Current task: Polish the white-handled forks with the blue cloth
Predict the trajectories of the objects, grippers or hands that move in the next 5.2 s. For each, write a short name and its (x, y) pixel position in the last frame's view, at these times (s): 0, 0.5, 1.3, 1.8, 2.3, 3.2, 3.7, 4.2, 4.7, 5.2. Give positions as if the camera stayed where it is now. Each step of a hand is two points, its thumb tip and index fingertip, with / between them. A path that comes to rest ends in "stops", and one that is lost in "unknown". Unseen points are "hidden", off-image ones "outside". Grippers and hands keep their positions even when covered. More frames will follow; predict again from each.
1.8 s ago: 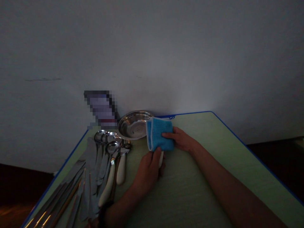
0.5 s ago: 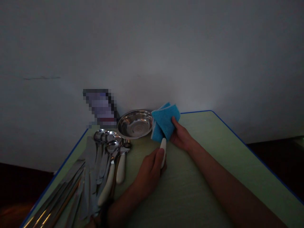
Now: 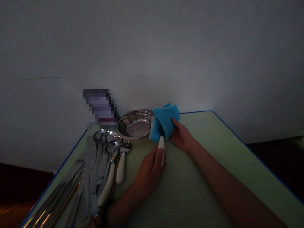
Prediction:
white-handled fork: (161, 141) (161, 142) (165, 139) (164, 139) (165, 137) (168, 140) (167, 139) (167, 140) (170, 142) (173, 144)
blue cloth: (164, 122) (163, 123) (165, 121) (165, 121) (168, 119) (169, 118) (166, 121) (165, 120) (165, 123) (165, 129)
left hand: (163, 148)/(166, 160) (162, 148)/(165, 161) (166, 151)/(168, 161) (160, 148)/(164, 168) (164, 150)/(162, 142) (173, 163)/(175, 158) (173, 161)/(174, 156) (173, 160)/(174, 155) (175, 166)/(178, 160) (177, 171)/(182, 165)
right hand: (171, 119)/(162, 120) (169, 129)/(163, 124) (166, 124)/(164, 121) (166, 125)/(164, 122) (168, 124)/(168, 119) (172, 118)/(167, 118) (174, 120)/(165, 117) (171, 126)/(171, 121) (174, 122)/(171, 121) (174, 119)/(173, 123)

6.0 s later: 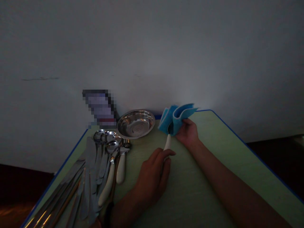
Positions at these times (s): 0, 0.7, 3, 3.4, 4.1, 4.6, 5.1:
blue cloth: (175, 119) (165, 123) (170, 132) (165, 131) (166, 130) (164, 130) (161, 131)
left hand: (168, 161)/(175, 155) (170, 161)/(176, 154) (172, 162)/(178, 150) stops
right hand: (181, 120)/(179, 115) (171, 119)/(167, 121) (168, 120)/(163, 127) (167, 121)/(162, 127) (168, 121)/(164, 124) (169, 122)/(164, 123) (169, 126)/(166, 127)

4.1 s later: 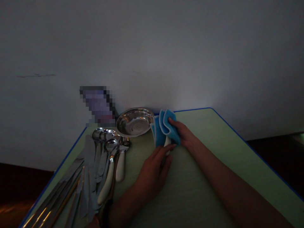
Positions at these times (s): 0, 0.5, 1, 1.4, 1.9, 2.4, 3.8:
blue cloth: (165, 129) (163, 128) (160, 129) (158, 128) (161, 122) (160, 125) (161, 121)
right hand: (168, 119)/(163, 122) (168, 120)/(163, 121) (169, 124)/(166, 125) (166, 123)/(159, 123) (171, 118)/(162, 118) (169, 123)/(162, 121) (171, 123)/(170, 120)

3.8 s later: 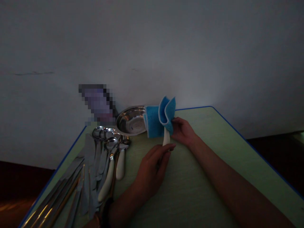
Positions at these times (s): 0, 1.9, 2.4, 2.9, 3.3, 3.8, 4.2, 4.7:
blue cloth: (161, 119) hidden hidden hidden (161, 124) (163, 126) (162, 125) (166, 119)
left hand: (168, 154)/(175, 147) (170, 154)/(176, 149) (170, 154)/(176, 149) (170, 153)/(173, 146) (169, 152)/(171, 147) (167, 153)/(171, 148) (166, 154)/(171, 150) (166, 148)/(165, 145)

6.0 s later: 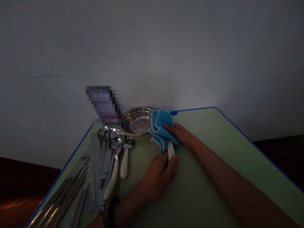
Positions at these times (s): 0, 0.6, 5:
white-handled fork: (171, 146) (167, 142) (167, 140)
left hand: (176, 154)/(174, 168) (173, 151)/(171, 163) (173, 151)/(173, 165)

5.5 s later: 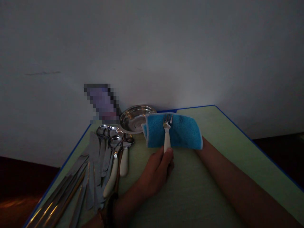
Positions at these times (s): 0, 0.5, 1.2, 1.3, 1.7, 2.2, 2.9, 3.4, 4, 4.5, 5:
white-handled fork: (167, 136) (168, 139) (171, 141) (170, 141) (173, 143) (174, 144) (164, 140) (167, 137) (170, 140) (170, 133) (174, 135)
blue cloth: hidden hidden hidden (169, 127) (175, 127) (174, 128) (163, 125) (164, 122) (164, 123) (168, 118) (166, 119)
left hand: (172, 148)/(172, 163) (173, 151)/(173, 166) (175, 150)/(174, 166) (174, 150)/(174, 166) (177, 151)/(175, 166) (178, 153)/(175, 165) (168, 145)/(170, 159) (169, 146)/(171, 161) (174, 150)/(174, 162) (173, 148)/(176, 148) (178, 154)/(178, 160)

